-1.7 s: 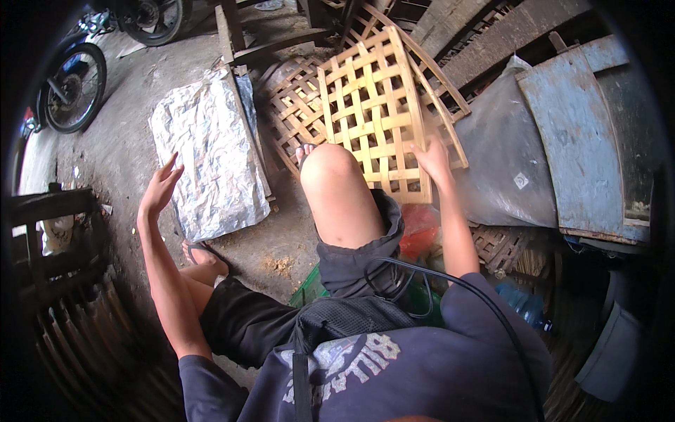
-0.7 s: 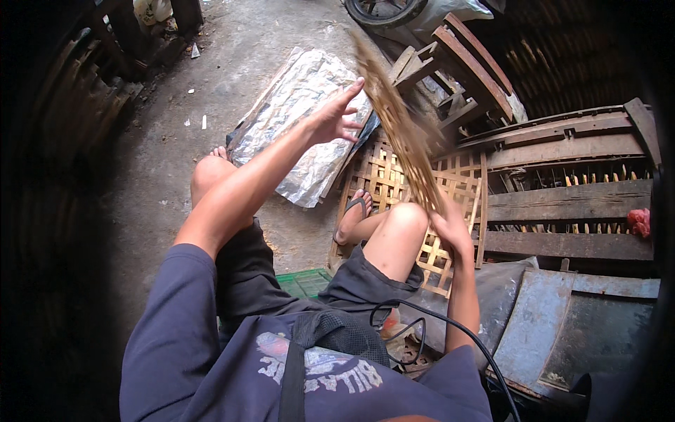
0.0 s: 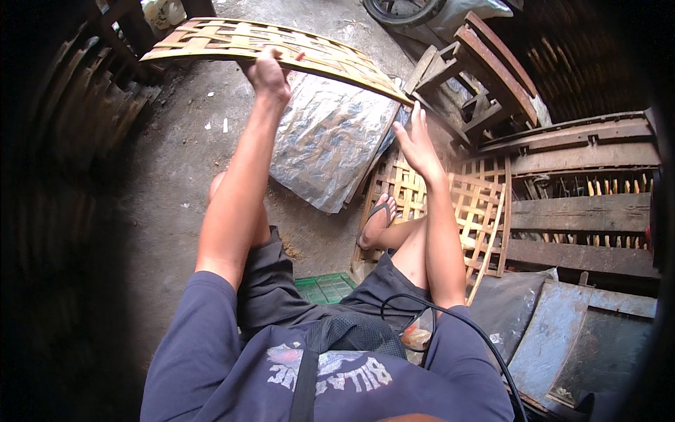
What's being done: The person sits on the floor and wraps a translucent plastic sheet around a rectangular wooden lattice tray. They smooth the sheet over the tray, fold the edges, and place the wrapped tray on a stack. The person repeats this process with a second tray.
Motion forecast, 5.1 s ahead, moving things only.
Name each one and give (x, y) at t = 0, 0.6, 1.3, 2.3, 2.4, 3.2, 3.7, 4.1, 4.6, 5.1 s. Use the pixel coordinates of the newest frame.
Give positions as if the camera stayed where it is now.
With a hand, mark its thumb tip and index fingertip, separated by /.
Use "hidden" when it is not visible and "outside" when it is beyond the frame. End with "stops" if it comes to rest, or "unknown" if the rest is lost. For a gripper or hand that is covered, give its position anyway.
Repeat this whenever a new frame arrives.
woven bamboo lattice tray: (280, 47) (307, 61) (375, 83) (403, 149) (403, 151) (394, 161) (433, 168) (464, 175) (454, 176) (434, 148)
left hand: (275, 52)/(273, 46) (312, 63)/(299, 44) (381, 98)/(360, 71) (300, 168)/(299, 165) (294, 160)/(292, 160) (301, 131)/(298, 116) (313, 136)/(310, 121) (315, 139)/(313, 125) (328, 142)/(328, 128) (342, 140)/(339, 124)
right hand: (395, 126)/(418, 104) (387, 102)/(382, 104) (396, 112)/(429, 120) (470, 143)/(498, 142) (469, 145)/(498, 143) (462, 140)/(489, 139) (482, 156)/(510, 156) (489, 154)/(524, 155) (494, 142)/(504, 143) (467, 109)/(482, 107)

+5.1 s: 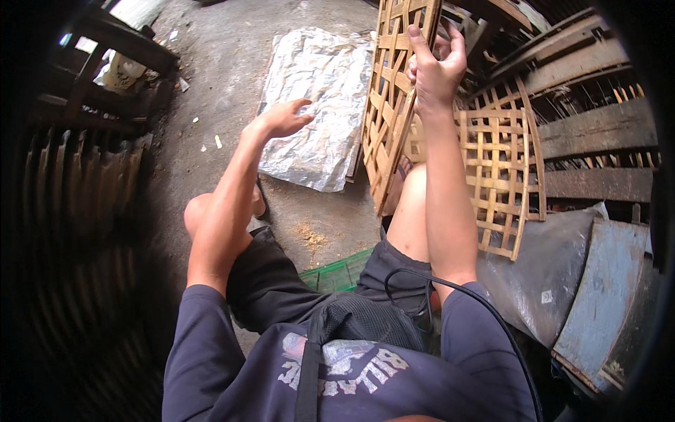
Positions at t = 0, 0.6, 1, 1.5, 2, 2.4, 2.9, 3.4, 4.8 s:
woven bamboo lattice tray: (398, 90) (388, 59) (392, 65) (376, 58) (378, 48) (393, 47) (403, 54) (359, 24) (317, 78)
left hand: (312, 118)/(307, 102) (308, 101)/(295, 90) (314, 104)/(302, 92) (332, 109)/(324, 93) (336, 112)/(328, 99) (374, 130)/(365, 113) (386, 113)/(389, 97) (355, 86)/(366, 81) (302, 91)/(284, 105)
right hand: (411, 29)/(437, 20) (398, 30)/(423, 18) (405, 39)/(427, 26) (393, 60)/(416, 31) (396, 61)/(419, 30) (400, 69)/(435, 35) (391, 89)/(436, 54) (351, 86)/(392, 42) (438, 53)/(461, 34)

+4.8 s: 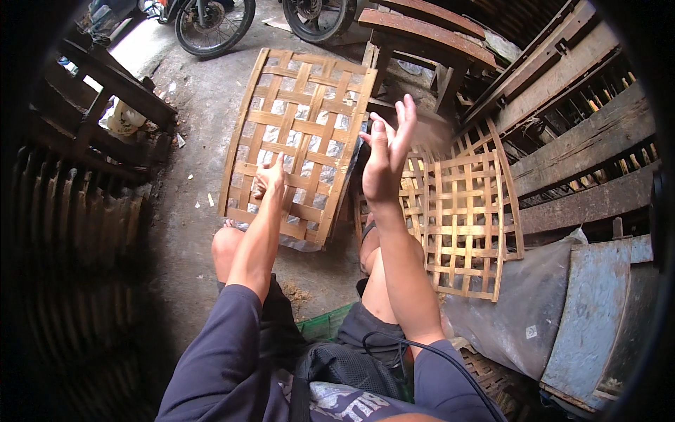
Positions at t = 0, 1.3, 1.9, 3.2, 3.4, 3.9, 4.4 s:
woven bamboo lattice tray: (297, 142) (296, 168) stops
left hand: (284, 155)/(269, 168) (295, 167)/(282, 176) (288, 112)/(335, 122) (291, 155)/(295, 130) (300, 156)/(306, 133) (300, 143)/(311, 130) (311, 136)/(323, 141)
right hand: (383, 122)/(408, 96) (320, 120)/(333, 105) (278, 171)/(321, 107) (291, 163)/(320, 112) (302, 168)/(326, 115) (294, 169)/(325, 116) (289, 178)/(319, 124)

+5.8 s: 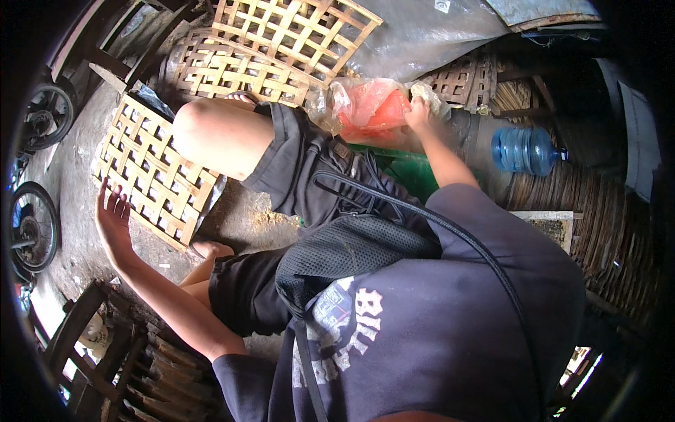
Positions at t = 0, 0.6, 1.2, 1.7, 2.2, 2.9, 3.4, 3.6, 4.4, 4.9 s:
translucent plastic sheet: (374, 109) (372, 107) (366, 113) (374, 109) (370, 71) (314, 26) (100, 167) (87, 223) (114, 260) (104, 261)
left hand: (102, 191)/(106, 178) (106, 184)/(110, 174) (117, 225)/(121, 217) (113, 205)/(119, 198) (114, 189)/(119, 182) (118, 192)/(121, 184) (101, 183)/(94, 179) (86, 201)/(82, 199) (84, 297)/(86, 288) (79, 234)/(63, 247)
right hand: (406, 109)/(415, 101) (388, 100)/(385, 91) (386, 95)/(386, 96) (385, 97)/(388, 98) (394, 29)/(398, 29) outside (82, 111)/(81, 109) (72, 138)/(73, 138) (120, 147)/(125, 141) (87, 190)/(94, 188)

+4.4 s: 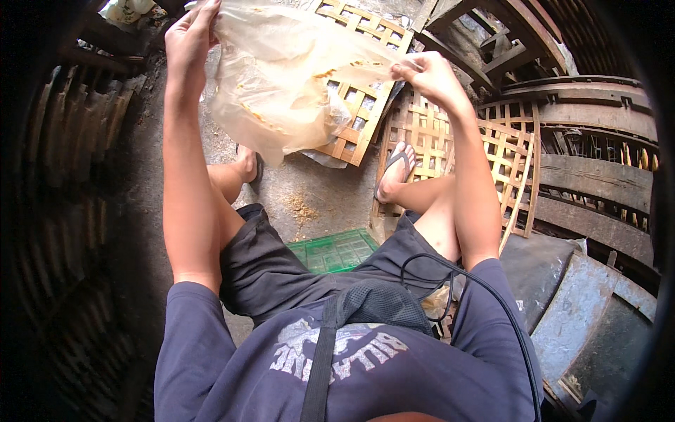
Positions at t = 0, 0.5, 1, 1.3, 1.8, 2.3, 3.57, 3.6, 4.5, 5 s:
translucent plastic sheet: (290, 79) (325, 95) (311, 98) (299, 94) (297, 100) (284, 94) (289, 113) (293, 114) (316, 111) (324, 86)
left hand: (209, 3)/(218, 5) (339, 25)/outside (346, 41)/(348, 34) (294, 18)/(296, 16) (286, 15)/(289, 11) outside/(252, 1) (237, 9)/(241, 10) (255, 13)/(259, 14) (358, 82)/(362, 67) (326, 51)/(326, 15)
right hand: (397, 68)/(398, 69) (389, 47)/(383, 52) (345, 80)/(338, 80) (334, 161)/(339, 143) (327, 154)/(330, 144) (331, 163)/(337, 151) (316, 123)/(321, 119) (314, 111)/(316, 109) (362, 87)/(359, 74) (377, 83)/(378, 82)

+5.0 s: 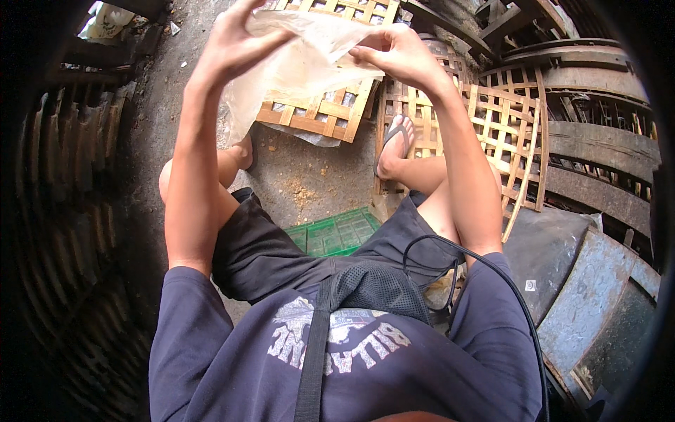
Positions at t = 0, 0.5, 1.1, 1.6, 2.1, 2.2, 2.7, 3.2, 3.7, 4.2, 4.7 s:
translucent plastic sheet: (295, 63) (271, 61) (294, 60) (291, 85) (306, 98) (305, 98) (277, 68) (264, 69) (250, 73) (244, 76) (254, 70)
left hand: (290, 27)/outside outside outside (323, 16)/(315, 11) (314, 8)/(304, 19) outside/(296, 11) outside outside (147, 21)/(146, 26) (137, 25)/(140, 28) (168, 10)/(151, 3)
right hand: (352, 52)/(356, 51) (320, 92)/(324, 88) (389, 15)/(385, 4) (334, 24)/(325, 29) (328, 18)/(323, 20) (308, 48)/(304, 48) (300, 99)/(301, 84) (309, 111)/(312, 99) (315, 137)/(321, 128) (305, 139)/(307, 134) (322, 56)/(320, 51)

